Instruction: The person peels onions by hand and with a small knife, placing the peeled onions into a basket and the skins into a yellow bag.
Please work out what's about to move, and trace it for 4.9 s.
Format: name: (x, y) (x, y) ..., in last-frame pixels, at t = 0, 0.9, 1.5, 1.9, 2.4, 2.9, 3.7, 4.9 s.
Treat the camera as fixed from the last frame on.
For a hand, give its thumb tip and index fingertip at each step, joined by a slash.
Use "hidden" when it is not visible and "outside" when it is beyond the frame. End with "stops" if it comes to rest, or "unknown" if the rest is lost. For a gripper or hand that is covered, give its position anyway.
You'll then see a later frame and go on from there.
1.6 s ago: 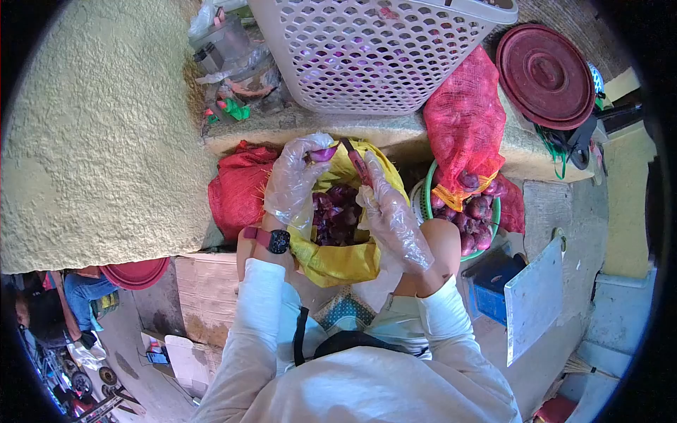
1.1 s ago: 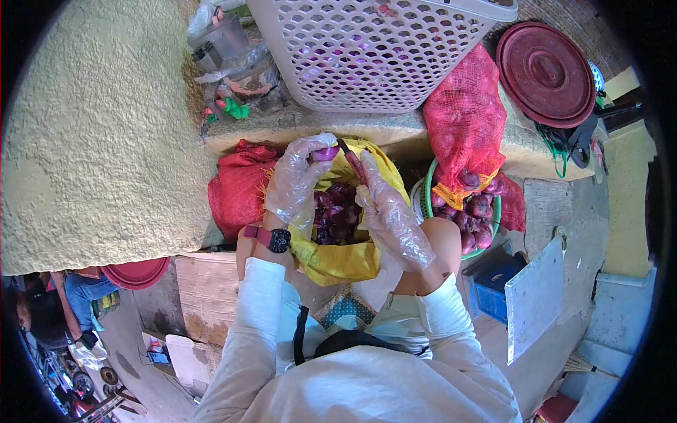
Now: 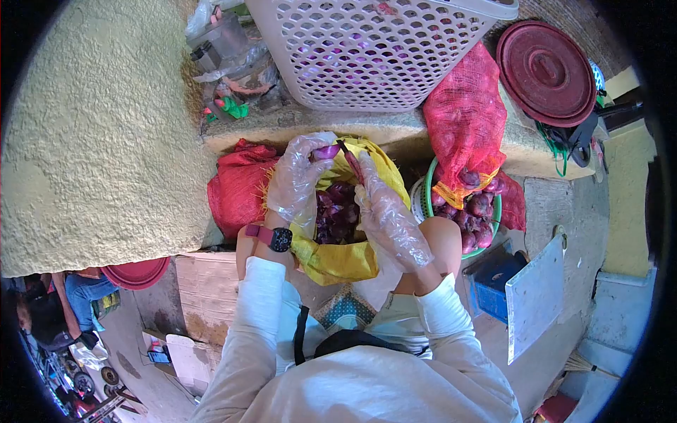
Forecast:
pink utility knife: (352, 162) (349, 173) (344, 175) (341, 176) (399, 149) (405, 145) (493, 186) (349, 138)
small peeled red onion: (325, 152) (323, 146) (286, 89) hidden hidden hidden hidden hidden
red onion with loose skin: hidden hidden hidden hidden hidden hidden (479, 186) (318, 154)
left hand: (329, 165)/(329, 144) (329, 158)/(326, 137) (291, 98)/(268, 66) outside (334, 39)/(314, 3) (335, 186)/(330, 174) (342, 180)/(340, 167) (333, 174)/(317, 128)
right hand: (365, 192)/(367, 153) (357, 205)/(358, 165) (351, 183)/(342, 195) (349, 186)/(336, 194) (406, 157)/(379, 172) (404, 164)/(390, 161) (467, 184)/(486, 173) (327, 176)/(330, 138)

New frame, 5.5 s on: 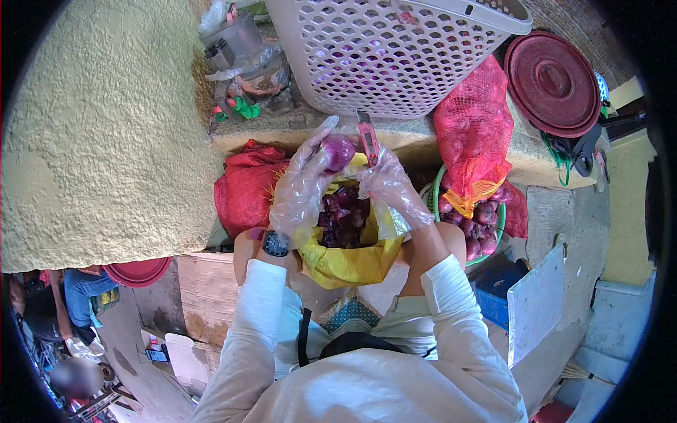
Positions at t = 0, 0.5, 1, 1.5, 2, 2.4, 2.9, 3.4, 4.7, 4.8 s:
red onion with loose skin: (337, 152) (338, 153) (340, 146) (339, 143) (322, 140) (315, 144) (314, 144) (321, 142) (334, 154) (340, 154)
left hand: (337, 170)/(328, 132) (338, 169)/(331, 126) (339, 168)/(331, 128) (334, 158)/(328, 130) (306, 144)/(331, 138) (293, 142)/(319, 140) (294, 141)/(318, 140) (318, 152)/(317, 136) (333, 158)/(331, 133) (337, 159)/(338, 136)
right hand: (358, 174)/(351, 146) (350, 179)/(343, 150) (345, 166)/(350, 140) (344, 166)/(346, 146) (364, 142)/(351, 148) (364, 142)/(355, 158) (362, 142)/(355, 159) (358, 145)/(352, 149) (349, 155)/(349, 148) (358, 150)/(357, 143)

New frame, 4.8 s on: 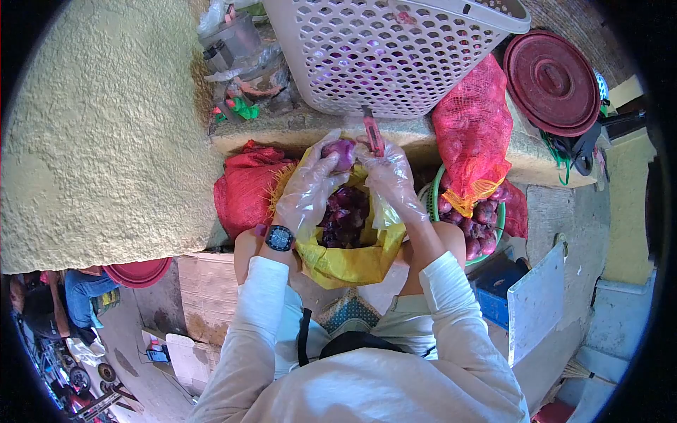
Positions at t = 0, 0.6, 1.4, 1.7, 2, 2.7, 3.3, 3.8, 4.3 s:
pink utility knife: (373, 133) (369, 133) (367, 132) (360, 121) (359, 119) (365, 133) (356, 150) stops
red onion with loose skin: (338, 154) (339, 159) (325, 148) (313, 141) (310, 138) (310, 138) (320, 142) stops
left hand: (336, 159)/(337, 136) (337, 158)/(341, 143) (328, 159)/(324, 132) (318, 153)/(312, 123) (311, 150)/(308, 126) (320, 154)/(306, 117) (331, 158)/(319, 122) (338, 160)/(325, 126) (331, 154)/(322, 127)
right hand: (357, 150)/(356, 143) (358, 150)/(356, 142) (364, 141)/(364, 126) (367, 141)/(365, 118) (365, 142)/(364, 121) (357, 151)/(358, 140) (338, 172)/(356, 152) (342, 167)/(367, 158) (348, 165)/(372, 159)

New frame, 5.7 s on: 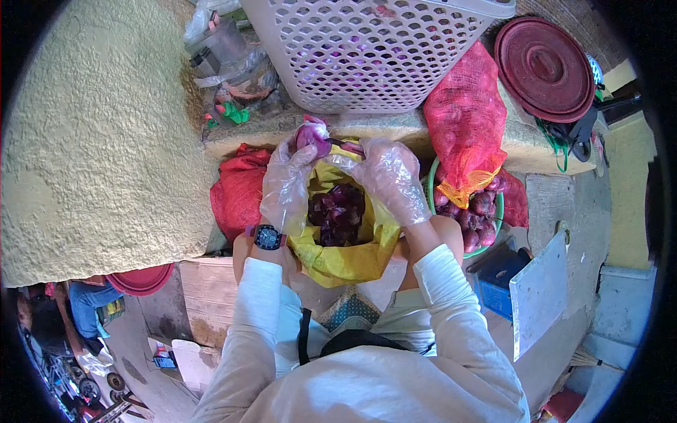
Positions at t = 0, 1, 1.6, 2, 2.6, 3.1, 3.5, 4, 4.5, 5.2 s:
pink utility knife: (350, 147) (351, 146) (354, 145) (350, 150) (359, 134) (354, 133) (357, 116) (358, 125) (367, 134) (363, 139)
red onion with loose skin: (313, 140) (317, 143) (323, 146) (321, 152) (311, 146) (310, 151) (305, 145) (313, 143) (309, 150) (316, 152)
left hand: (308, 147)/(306, 130) (304, 145)/(315, 133) (299, 143)/(319, 134) (308, 144)/(319, 136) (289, 133)/(315, 132) (294, 141)/(309, 136) (312, 148)/(306, 130) (326, 151)/(312, 121) (286, 139)/(309, 129) (314, 166)/(320, 133)
right hand: (339, 160)/(366, 156) (335, 160)/(369, 158) (338, 164)/(367, 155) (334, 169)/(366, 160) (341, 143)/(355, 144) (336, 149)/(341, 138) (356, 136)/(349, 140) (358, 141)/(347, 146) (348, 149)/(359, 137) (335, 172)/(351, 142)

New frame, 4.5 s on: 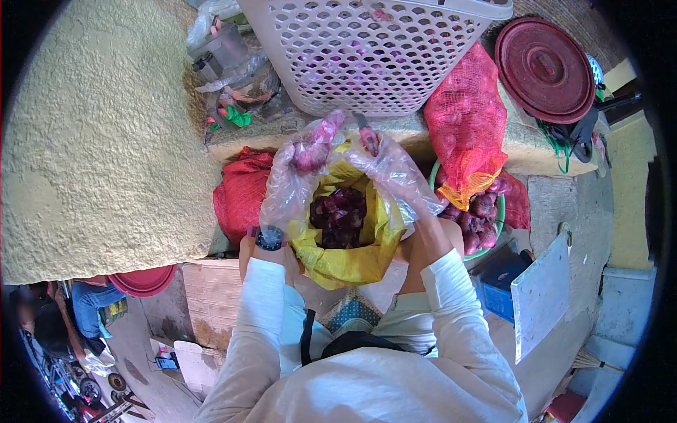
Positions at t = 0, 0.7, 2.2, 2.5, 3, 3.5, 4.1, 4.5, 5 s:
pink utility knife: (367, 137) (362, 142) (352, 156) (355, 155) (360, 155) (352, 158) (345, 163) (340, 173) (334, 175)
red onion with loose skin: (310, 153) (316, 156) (321, 155) (323, 151) (332, 154) (329, 154) (323, 155) (319, 170) (313, 170)
left hand: (286, 143)/(309, 132) (313, 169)/(320, 136) (316, 157)/(326, 130) (321, 155)/(324, 129) (326, 154)/(336, 136) (310, 145)/(332, 135) (308, 146)/(325, 134) (310, 145)/(328, 147) (301, 151)/(313, 150)
right hand: (348, 152)/(359, 140) (335, 175)/(352, 145) (337, 168)/(350, 169) (329, 172)/(353, 169) (331, 180)/(351, 164) (323, 176)/(349, 175) (321, 174)/(340, 183) (321, 190)/(338, 177) (315, 190)/(338, 187)

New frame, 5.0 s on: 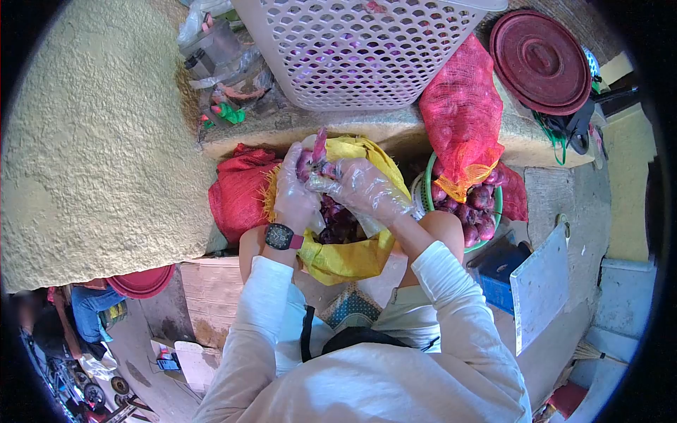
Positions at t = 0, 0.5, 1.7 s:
pink utility knife: (330, 169) (328, 168) (346, 214)
red onion with loose skin: (309, 165) (311, 165) (273, 164)
left hand: (296, 146)/(308, 145) (295, 151)/(304, 149) (252, 150)/(264, 141)
right hand: (311, 185)/(335, 182) (310, 182)/(339, 186) (336, 233)/(372, 229)

